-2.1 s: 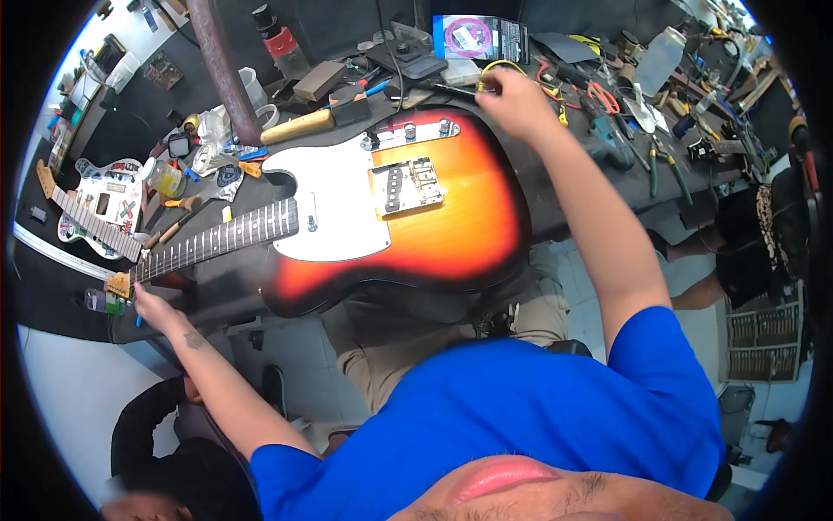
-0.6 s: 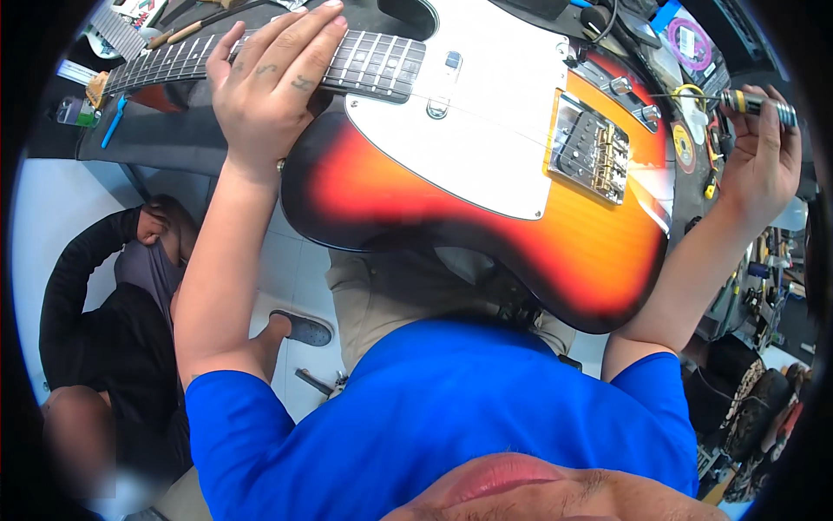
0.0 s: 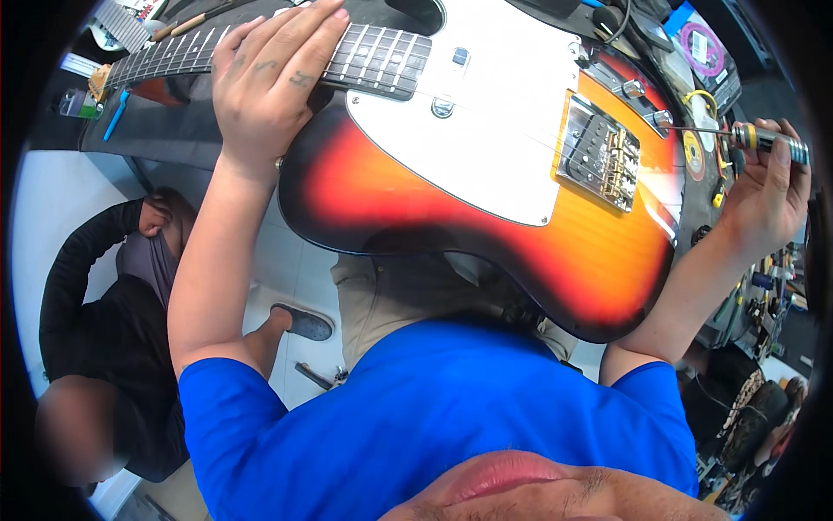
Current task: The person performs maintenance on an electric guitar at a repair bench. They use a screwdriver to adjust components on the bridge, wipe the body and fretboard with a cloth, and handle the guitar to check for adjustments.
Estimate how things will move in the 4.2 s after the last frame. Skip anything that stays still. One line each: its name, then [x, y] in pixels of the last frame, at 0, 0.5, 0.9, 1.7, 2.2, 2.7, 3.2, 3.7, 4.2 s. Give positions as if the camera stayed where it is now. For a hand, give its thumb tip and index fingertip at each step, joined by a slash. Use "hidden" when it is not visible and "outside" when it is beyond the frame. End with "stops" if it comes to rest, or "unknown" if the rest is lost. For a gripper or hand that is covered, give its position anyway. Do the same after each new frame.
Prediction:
sunburst electric guitar: [482, 143] [476, 143] [478, 152] [475, 155] [478, 156] [478, 156] [478, 157] [472, 159] [470, 159]
black and yellow screwdriver: [752, 137] [751, 131] [733, 127] [720, 117] [729, 118] [730, 122] [729, 116] [721, 106] [718, 105]
left hand: [321, 48]/[341, 14] [306, 54]/[341, 13] [320, 58]/[346, 15] [325, 59]/[342, 13] [347, 57]/[340, 14] [350, 56]/[340, 15] [351, 54]/[341, 13] [322, 63]/[338, 15] [323, 65]/[338, 16]
right hand: [778, 142]/[778, 122] [776, 141]/[778, 120] [758, 129]/[767, 109] [748, 135]/[773, 93] [674, 122]/[699, 67] [687, 128]/[695, 87] [690, 128]/[697, 68] [658, 118]/[682, 64] [664, 115]/[689, 77]

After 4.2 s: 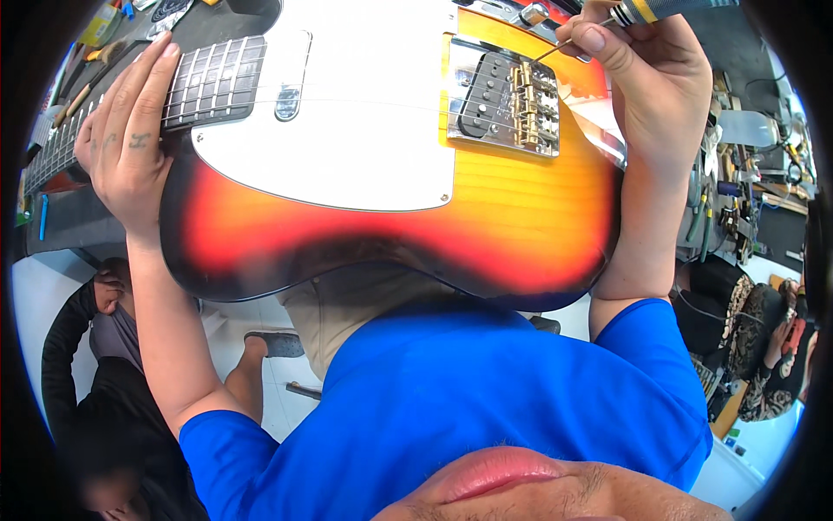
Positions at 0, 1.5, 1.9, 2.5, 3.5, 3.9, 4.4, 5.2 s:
sunburst electric guitar: [371, 141] [354, 146] hidden hidden hidden [352, 147] [358, 145] [367, 142]
black and yellow screwdriver: [644, 10] [662, 38] [667, 44] [670, 46] [662, 34] [666, 35] stops
left hand: [184, 102]/[181, 50] [200, 87]/[172, 51] unknown
right hand: [575, 33]/outside [596, 64]/[593, 2] [590, 70]/[589, 12] [594, 69]/[597, 21] [596, 61]/outside [587, 60]/[601, 3] [587, 60]/[601, 4] [607, 65]/[617, 14]

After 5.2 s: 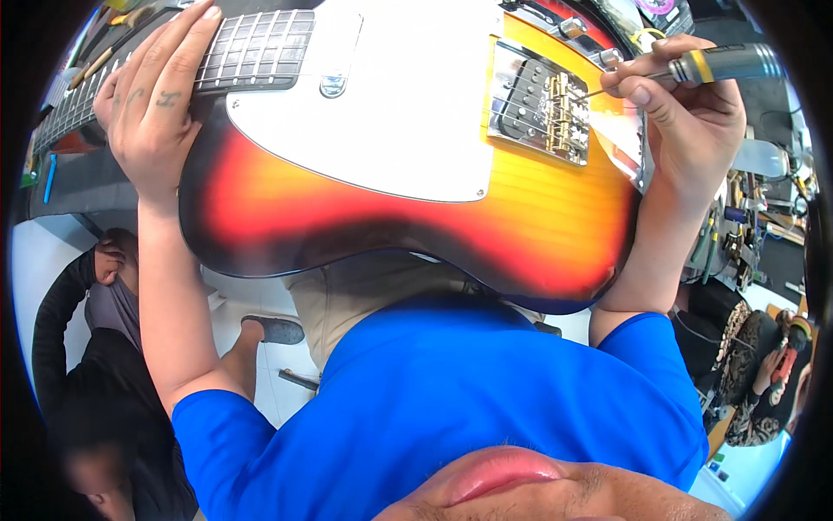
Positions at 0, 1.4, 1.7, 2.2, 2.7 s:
sunburst electric guitar: [404, 130] hidden [385, 134] [397, 133] [385, 131]
black and yellow screwdriver: [703, 66] [707, 94] [705, 94] [695, 89] [704, 81]
right hand: [642, 86]/[656, 39] [631, 104]/[641, 56] [622, 103]/[633, 56] [628, 99]/[633, 51] [634, 99]/[644, 43]

